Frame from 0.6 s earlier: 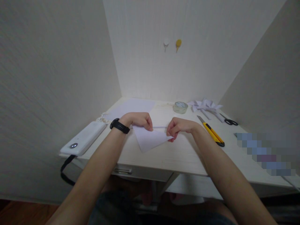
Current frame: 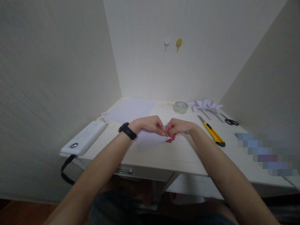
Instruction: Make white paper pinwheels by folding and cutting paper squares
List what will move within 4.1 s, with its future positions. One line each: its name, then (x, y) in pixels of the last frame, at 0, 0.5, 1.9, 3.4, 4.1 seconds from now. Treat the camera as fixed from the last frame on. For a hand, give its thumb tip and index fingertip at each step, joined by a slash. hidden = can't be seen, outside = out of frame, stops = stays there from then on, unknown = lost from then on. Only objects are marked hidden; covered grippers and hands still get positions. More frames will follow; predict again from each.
folded white paper triangle: (149, 139) (147, 139) (148, 137) (169, 122) (164, 124)
narrow white paper strip: (161, 127) (164, 127) hidden (147, 128) (147, 128)
left hand: (164, 137)/(165, 136) (160, 135)/(161, 136) (161, 132)/(161, 132) (152, 115)/(151, 116) (161, 112)/(159, 116)
right hand: (169, 137)/(166, 139) (167, 138)/(166, 139) (165, 133)/(165, 134) (183, 116)/(183, 114) (170, 122)/(170, 123)

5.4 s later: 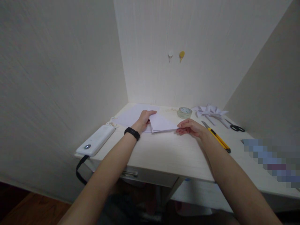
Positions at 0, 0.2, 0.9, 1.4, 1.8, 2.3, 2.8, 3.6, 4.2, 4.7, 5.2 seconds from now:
folded white paper triangle: (160, 124) (157, 118) (179, 126) (184, 127) (183, 125) (178, 123) (170, 115) (165, 120) (172, 124) (177, 127) (184, 132)
left hand: (157, 113)/(154, 114) (152, 110)/(150, 111) (165, 117)/(165, 119) (169, 128)/(168, 130) (168, 118)/(167, 117) (178, 132)/(175, 118) (170, 117)/(167, 112) (159, 115)/(161, 113) unknown
right hand: (179, 128)/(178, 128) (183, 122)/(182, 122) (182, 115)/(184, 115) (186, 114)/(187, 113) (188, 114)/(191, 114) (182, 111)/(180, 115) (173, 119)/(173, 117) (180, 123)/(180, 118) (193, 133)/(195, 122) (190, 135)/(190, 134) (195, 135)/(198, 135)

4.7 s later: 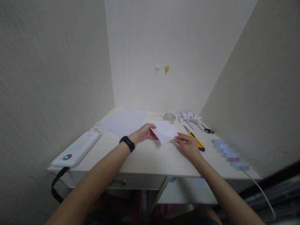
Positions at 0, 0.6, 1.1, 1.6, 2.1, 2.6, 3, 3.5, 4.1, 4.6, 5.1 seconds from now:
folded white paper triangle: (165, 132) (170, 135) (167, 144) (161, 158) (170, 157) (176, 158) stops
left hand: (156, 129)/(160, 129) (162, 129)/(159, 130) (155, 144)/(152, 141) (153, 151)/(154, 145) (170, 167)/(166, 151) (153, 167)/(150, 151) (168, 165)/(167, 151) (166, 153)/(164, 144) (166, 152)/(164, 143) (165, 150)/(160, 139) (167, 152)/(163, 139)
right hand: (175, 139)/(175, 138) (179, 138)/(181, 139) (179, 145)/(179, 140) (162, 163)/(162, 149) (167, 166)/(164, 152) unknown

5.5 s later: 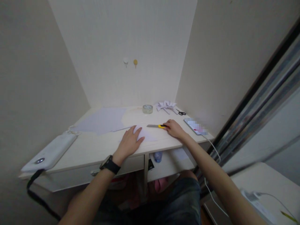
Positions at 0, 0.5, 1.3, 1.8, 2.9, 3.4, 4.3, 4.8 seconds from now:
folded white paper triangle: (145, 135) (145, 135) (143, 137) (142, 138) (141, 138) (142, 138) (141, 141) (139, 130)
yellow utility knife: (164, 127) (162, 132) (161, 137) (159, 137) (159, 138) (159, 136) (169, 130) (169, 130)
left hand: (143, 137)/(140, 128) (141, 136)/(140, 129) (143, 138)/(138, 131) (144, 139)/(139, 131) (140, 138)/(141, 131) (140, 138)/(141, 131) (139, 142)/(137, 143) (137, 123)/(137, 124)
right hand: (165, 128)/(163, 125) (162, 132)/(158, 130) (162, 138)/(157, 135) (157, 139)/(154, 135) (157, 139)/(153, 137) (157, 137)/(153, 136) (167, 131)/(164, 129) (167, 131)/(165, 129)

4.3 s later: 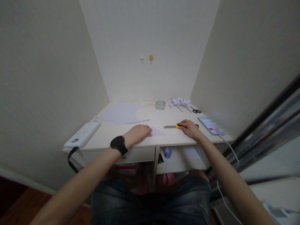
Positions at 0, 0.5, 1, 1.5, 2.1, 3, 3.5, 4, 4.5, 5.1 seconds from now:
folded white paper triangle: (154, 132) (153, 120) (152, 130) (160, 133) (160, 134) (157, 131) (159, 132) (156, 133) (153, 132) (152, 129)
yellow utility knife: (181, 126) (181, 126) (181, 127) (181, 127) (178, 128) (174, 131) (177, 128) (175, 126) (175, 126) (172, 130)
left hand: (151, 134)/(149, 135) (150, 116)/(150, 117) (148, 128)/(145, 134) (160, 133)/(160, 127) (160, 132)/(156, 122) (154, 128)/(148, 122) (158, 130)/(154, 120) (154, 126)/(152, 118) (154, 125)/(152, 122) (149, 122)/(148, 119)
right hand: (179, 126)/(176, 125) (179, 126)/(177, 125) (179, 127)/(177, 125) (178, 127)/(176, 126) (175, 128)/(173, 127) (172, 133)/(169, 130) (174, 129)/(173, 128) (173, 127)/(172, 126) (173, 128)/(170, 125) (170, 132)/(167, 130)

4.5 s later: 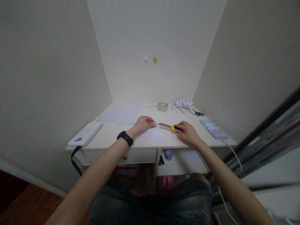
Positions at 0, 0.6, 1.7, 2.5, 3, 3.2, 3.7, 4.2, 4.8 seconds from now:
yellow utility knife: (177, 128) (174, 133) (174, 134) (173, 133) (173, 133) (175, 134) (183, 130) (183, 125) (189, 130)
left hand: (156, 126)/(154, 124) (151, 123)/(150, 120) (157, 133)/(156, 126) (155, 132)/(156, 126) unknown
right hand: (176, 130)/(172, 127) (172, 134)/(169, 131) (172, 134)/(169, 132) (171, 134)/(167, 133) (171, 135)/(167, 134) (173, 136)/(169, 135) (181, 132)/(178, 130) (177, 124)/(178, 123) (161, 123)/(158, 122)

